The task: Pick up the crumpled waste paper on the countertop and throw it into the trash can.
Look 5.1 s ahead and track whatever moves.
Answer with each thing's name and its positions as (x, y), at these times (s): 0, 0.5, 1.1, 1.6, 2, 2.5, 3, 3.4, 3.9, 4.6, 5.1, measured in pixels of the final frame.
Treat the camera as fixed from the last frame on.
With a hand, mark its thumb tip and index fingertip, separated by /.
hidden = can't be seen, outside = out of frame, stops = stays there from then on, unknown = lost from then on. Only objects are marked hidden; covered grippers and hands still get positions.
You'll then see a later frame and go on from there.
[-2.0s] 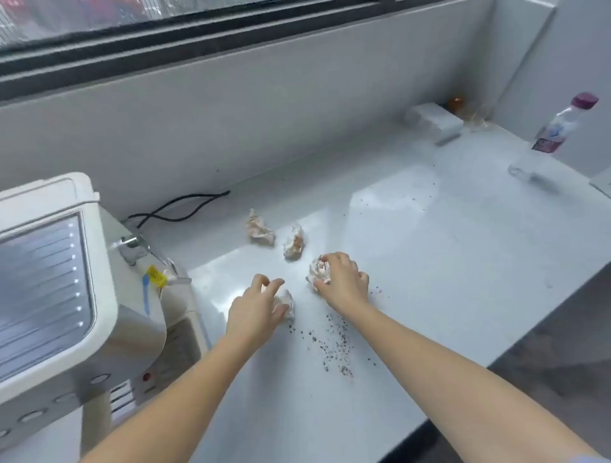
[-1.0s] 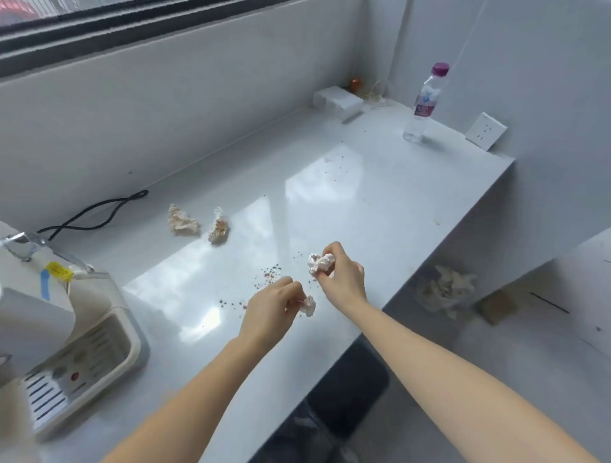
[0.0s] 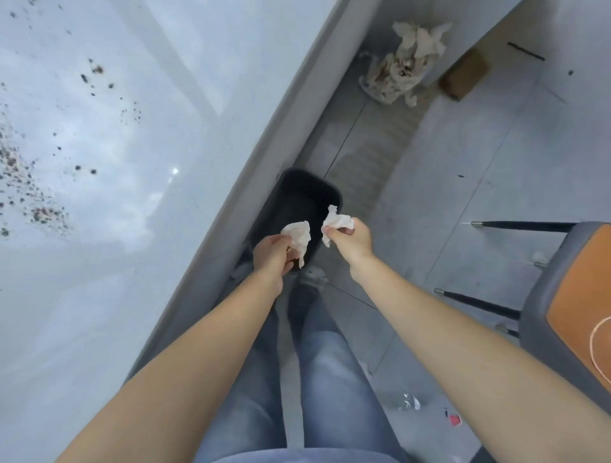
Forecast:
crumpled stained paper: outside outside outside outside outside outside outside outside outside outside (324, 144)
crumpled stained paper: outside outside outside outside outside outside outside outside outside outside (426, 84)
left hand: (290, 238)/(293, 236) (301, 220)/(286, 210) (368, 216)/(338, 179) (398, 150)/(330, 1) unknown
right hand: (326, 230)/(334, 226) (331, 227)/(338, 216) (378, 211)/(387, 181) (406, 122)/(431, 24) unknown

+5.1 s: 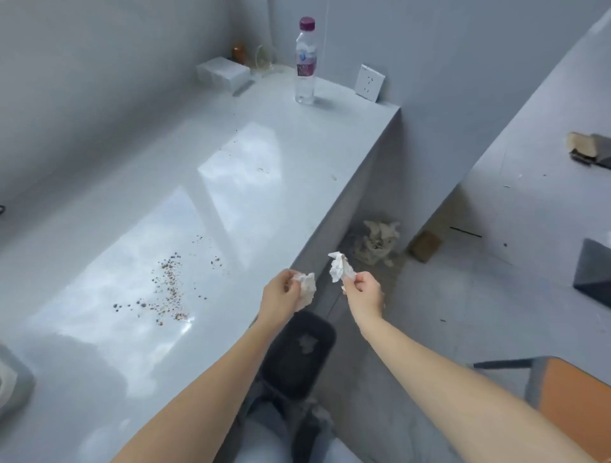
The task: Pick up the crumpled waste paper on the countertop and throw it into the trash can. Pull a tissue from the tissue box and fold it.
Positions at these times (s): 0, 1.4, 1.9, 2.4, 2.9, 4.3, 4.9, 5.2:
left hand: (296, 281)/(305, 281) (292, 341)/(279, 332) (319, 359)/(311, 338) (312, 333)/(305, 296) (199, 237)/(156, 186) outside outside outside
right hand: (348, 277)/(348, 286) (307, 354)/(316, 339) (323, 360)/(331, 338) (320, 309)/(324, 278) (250, 230)/(243, 183) outside outside outside

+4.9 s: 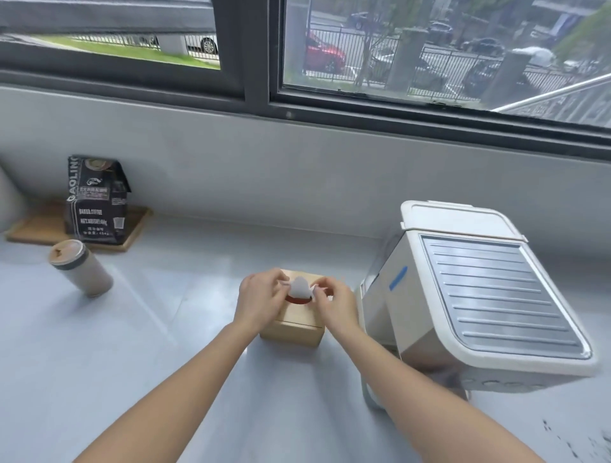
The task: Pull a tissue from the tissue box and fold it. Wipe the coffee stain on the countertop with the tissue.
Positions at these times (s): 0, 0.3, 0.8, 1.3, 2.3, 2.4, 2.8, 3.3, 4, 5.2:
white tissue: (300, 287) (299, 261) (287, 358) (293, 325) (316, 253) (338, 275) (528, 420) outside outside outside
left hand: (285, 282)/(285, 282) (279, 232)/(280, 235) (274, 309)/(272, 309) (284, 287)/(284, 287) (306, 219)/(305, 191) (332, 265)/(338, 249) (499, 359)/(519, 365) outside outside outside
right hand: (317, 289)/(311, 290) (335, 238)/(330, 241) (318, 318)/(317, 318) (320, 293)/(316, 290) (375, 205)/(382, 198) (400, 217)/(415, 209) (567, 406)/(526, 369) outside outside outside

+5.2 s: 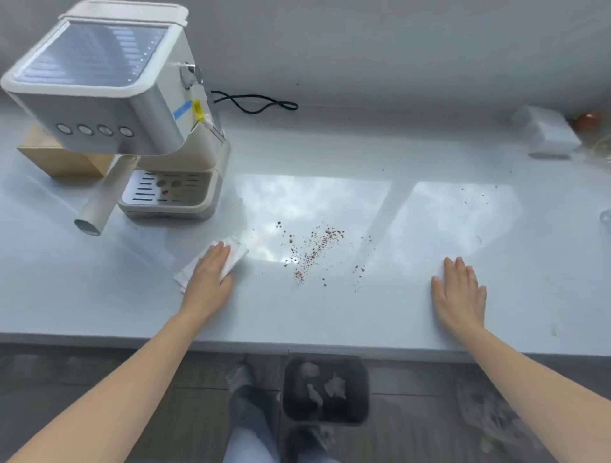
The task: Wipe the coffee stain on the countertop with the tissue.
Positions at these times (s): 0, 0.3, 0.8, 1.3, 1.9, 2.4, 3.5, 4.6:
white tissue: (211, 265) (244, 264) (326, 284) (260, 293) (228, 277) (268, 233) (245, 229) (296, 281)
left hand: (223, 274)/(225, 246) (267, 261)/(254, 241) (346, 274)/(329, 257) (280, 282)/(260, 264) (246, 260)/(237, 244) (291, 229)/(291, 209) (264, 226)/(275, 218) (299, 272)/(287, 260)
right hand: (439, 279)/(450, 262) (437, 282)/(450, 263) (436, 281)/(450, 261) (438, 282)/(452, 262) (421, 264)/(429, 245) stops

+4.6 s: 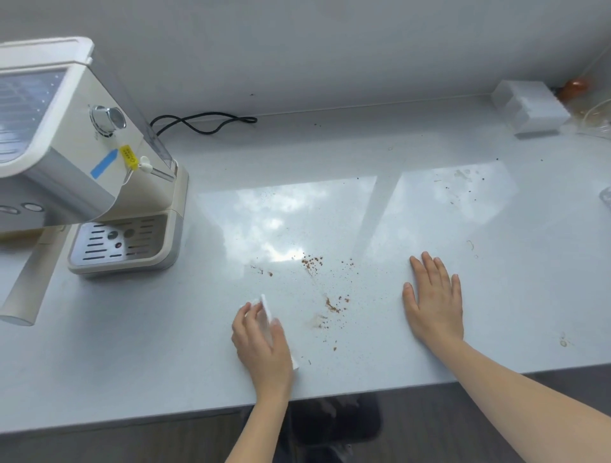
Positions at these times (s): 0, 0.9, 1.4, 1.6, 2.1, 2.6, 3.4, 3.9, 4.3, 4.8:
white tissue: (272, 329) (273, 352) (225, 282) (257, 286) (268, 335) (275, 250) (335, 311) (333, 332) (315, 271) (340, 320)
left hand: (273, 319)/(261, 305) (292, 335)/(283, 307) (239, 267)/(240, 246) (279, 273)/(284, 254) (286, 320)/(288, 294) (290, 235)/(293, 219) (358, 322)/(378, 316) (353, 340)/(374, 321) (329, 261)/(336, 246) (344, 314)/(359, 323)

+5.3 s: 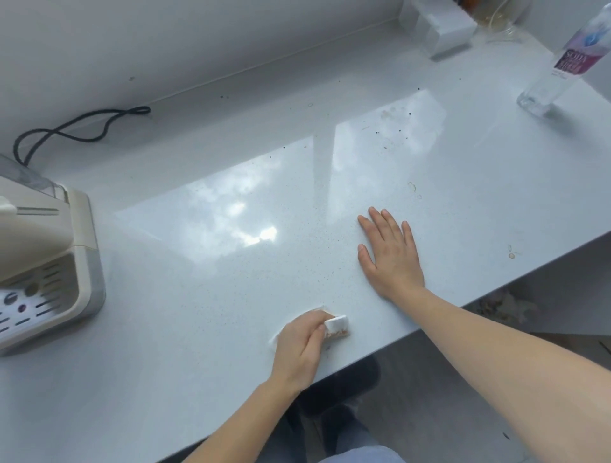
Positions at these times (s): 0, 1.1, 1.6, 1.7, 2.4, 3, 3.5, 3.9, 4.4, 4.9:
white tissue: (310, 328) (337, 348) (323, 345) (323, 345) (332, 338) (299, 360) (244, 369) (244, 357) (340, 304) (251, 373)
left hand: (324, 323)/(338, 329) (322, 321)/(312, 296) (287, 335)/(292, 306) (273, 334)/(281, 305) (153, 331)/(143, 306) (156, 330)/(143, 305) (157, 331)/(144, 305) (152, 333)/(143, 307) (155, 333)/(144, 307) (157, 332)/(145, 307)
right hand: (362, 245)/(364, 216) (366, 238)/(366, 216) (327, 326)/(318, 315) (333, 326)/(323, 320) (315, 324)/(318, 309) (272, 363)/(272, 331) (212, 381)/(209, 351) (211, 367)/(207, 326) (313, 298)/(322, 260) (223, 382)/(213, 345)

